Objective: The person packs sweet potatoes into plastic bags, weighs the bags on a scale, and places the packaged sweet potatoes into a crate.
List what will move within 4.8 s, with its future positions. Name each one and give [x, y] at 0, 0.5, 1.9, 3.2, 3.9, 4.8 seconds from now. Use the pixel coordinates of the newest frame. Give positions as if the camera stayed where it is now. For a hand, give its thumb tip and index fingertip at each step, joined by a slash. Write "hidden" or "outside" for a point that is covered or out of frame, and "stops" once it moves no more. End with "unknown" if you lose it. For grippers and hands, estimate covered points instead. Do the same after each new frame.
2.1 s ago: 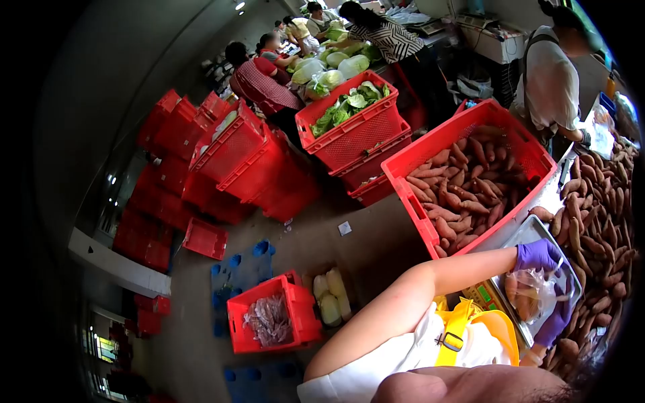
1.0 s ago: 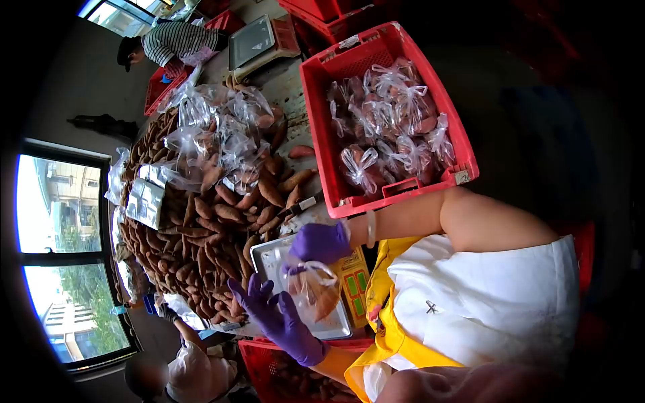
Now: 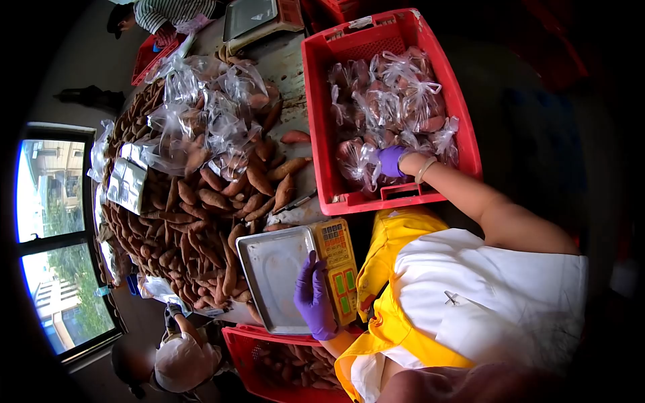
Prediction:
clear plastic bag of sweet potatoes: hidden hidden [277, 314] [275, 330] [289, 306] [276, 292]
left hand: [319, 272]/[312, 258] [320, 308]/[313, 298] [284, 335]/[269, 339] [261, 322]/[226, 333] [298, 322]/[301, 317] [251, 338]/[241, 317]
right hand: [381, 168]/[381, 158] [262, 220]/[242, 207] [242, 288]/[236, 284] [264, 305]/[273, 312] [287, 298]/[293, 304] [283, 306]/[280, 294]

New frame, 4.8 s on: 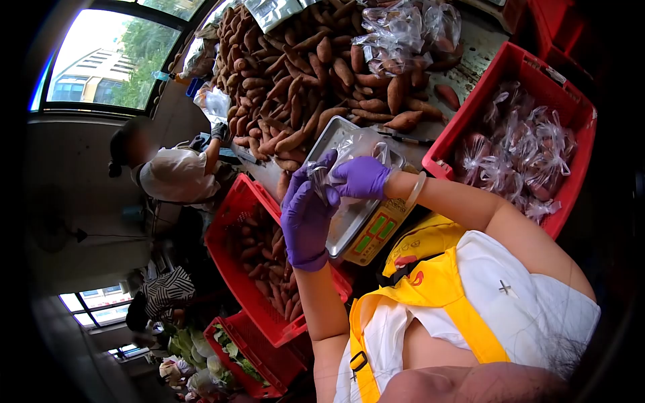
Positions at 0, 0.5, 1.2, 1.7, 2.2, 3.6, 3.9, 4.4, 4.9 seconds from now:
clear plastic bag of sweet potatoes: [351, 176] [341, 194] [338, 208] [342, 199] [349, 196] [525, 182] [511, 182] [514, 177] hidden
left hand: [304, 187]/[314, 162] [278, 227]/[282, 205] [303, 195]/[296, 178] [295, 198]/[289, 191] [306, 200]/[298, 184] [373, 181]/[369, 160] [386, 192]/[386, 175] [384, 201]/[389, 188] [361, 222]/[363, 209]
right hand: [334, 194]/[337, 184] [339, 184]/[346, 182] [310, 184]/[285, 183] [371, 193]/[373, 193] [384, 202]/[382, 200] [536, 167]/[532, 170] [506, 187]/[506, 187] [505, 196]/[507, 190] [407, 114]/[410, 68]

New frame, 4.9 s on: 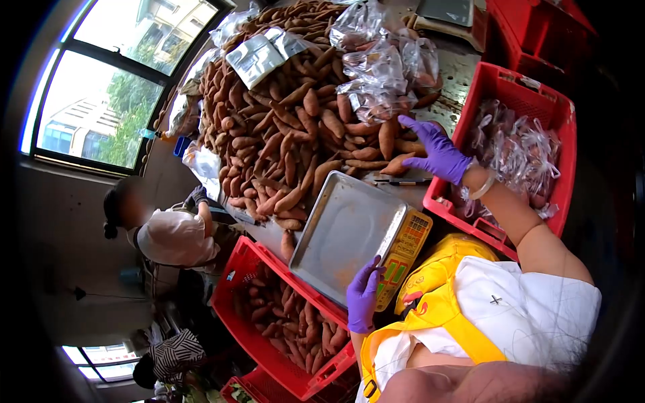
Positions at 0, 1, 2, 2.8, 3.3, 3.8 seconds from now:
clear plastic bag of sweet potatoes: [379, 99] [323, 174] [334, 245] [327, 237] [338, 245] [337, 251]
left hand: [377, 274]/[376, 261] [328, 220]/[295, 205] [345, 276]/[359, 284] [260, 271]/[272, 250] [293, 290]/[295, 271] [303, 297]/[285, 288]
right hand: [407, 163]/[405, 117] [276, 116]/[273, 129] [340, 214]/[319, 205] [347, 186]/[341, 199] [364, 207]/[361, 219] [370, 237]/[359, 231]

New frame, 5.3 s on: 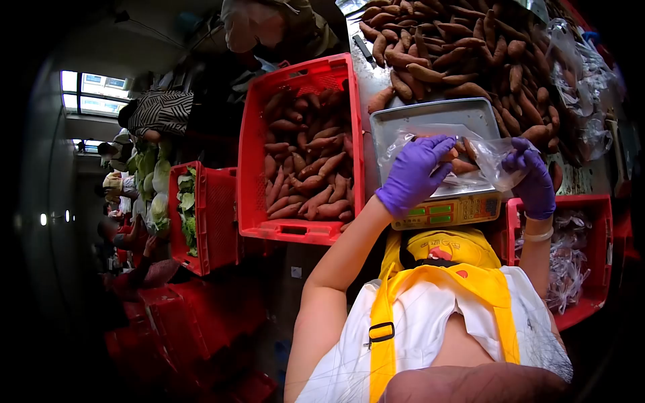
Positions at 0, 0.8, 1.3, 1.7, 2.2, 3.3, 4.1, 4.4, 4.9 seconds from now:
clear plastic bag of sweet potatoes: [466, 161] [431, 147] [434, 150] [473, 159] [480, 168] [459, 167] stops
sweet potato: hidden [302, 137] [298, 142] [462, 174] [462, 165] hidden hidden hidden hidden
left hand: [446, 166]/[451, 144] [306, 134]/[298, 138] [305, 143]/[306, 138] [462, 184]/[461, 159] [464, 149]/[476, 135] [395, 135]/[397, 136] [421, 131]/[418, 121] [425, 142]/[428, 142] [435, 132]/[438, 117]
right hand: [530, 155]/[513, 142] [513, 146]/[499, 139] [505, 151]/[491, 143] [522, 173]/[504, 157] [522, 188]/[518, 167] [507, 144]/[496, 141] [479, 163]/[478, 159] [480, 172]/[485, 172] [470, 156]/[463, 135]

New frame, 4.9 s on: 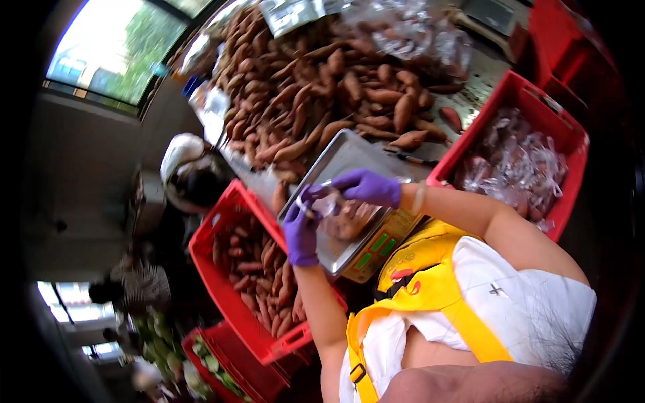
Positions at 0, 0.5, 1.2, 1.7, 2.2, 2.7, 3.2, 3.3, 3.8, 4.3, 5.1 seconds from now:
clear plastic bag of sweet potatoes: [345, 215] [344, 213] [482, 187] [558, 213] [537, 211] [530, 206] [529, 209] [530, 209] [534, 206] [523, 196] hidden
left hand: [309, 205]/[305, 190] [302, 207]/[301, 198] [509, 217]/[517, 213] [471, 179]/[476, 170] [450, 192]/[456, 184] [492, 201]/[500, 178] [504, 196]/[486, 192] [504, 205]/[487, 194] [496, 190]/[488, 186] [479, 198]/[476, 190] [308, 280]/[310, 273]
right hand: [342, 200]/[325, 191] [360, 222]/[362, 219] [469, 175]/[477, 175] [567, 216]/[557, 216] [537, 208]/[535, 208] [513, 206]/[531, 214] [524, 209]/[525, 213] [523, 209]/[525, 213] [529, 200]/[528, 205] [512, 204]/[515, 205] [371, 92]/[385, 58]

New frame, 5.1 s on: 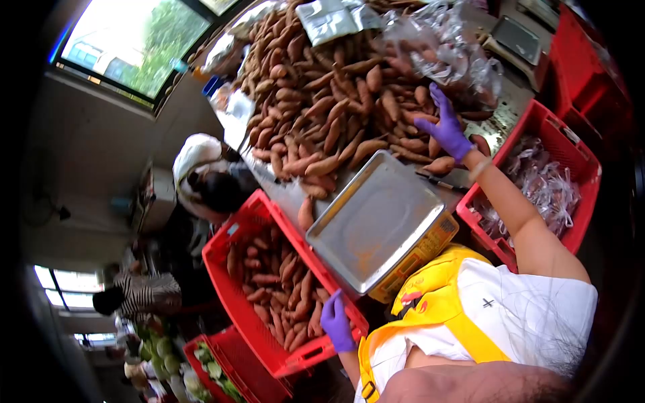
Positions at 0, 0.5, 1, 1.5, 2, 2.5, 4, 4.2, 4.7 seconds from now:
clear plastic bag of sweet potatoes: [415, 55] [405, 52] [402, 91] [406, 231] [400, 230] [381, 234] [386, 230] [394, 236] [376, 239]
left hand: [339, 300]/[340, 293] [342, 321]/[344, 315] [344, 288]/[343, 278] [368, 230]/[362, 225] [321, 257]/[324, 243] [338, 273]/[325, 264] [386, 247]/[375, 236] [369, 269]/[335, 265] [345, 257]/[338, 258]
right hand: [418, 119]/[435, 86] [393, 34]/[395, 21] [386, 22]/[373, 31] [422, 191]/[412, 196] [408, 177]/[391, 174] [417, 223]/[407, 207] [438, 226]/[434, 193] [448, 220]/[446, 184] [405, 238]/[400, 217]

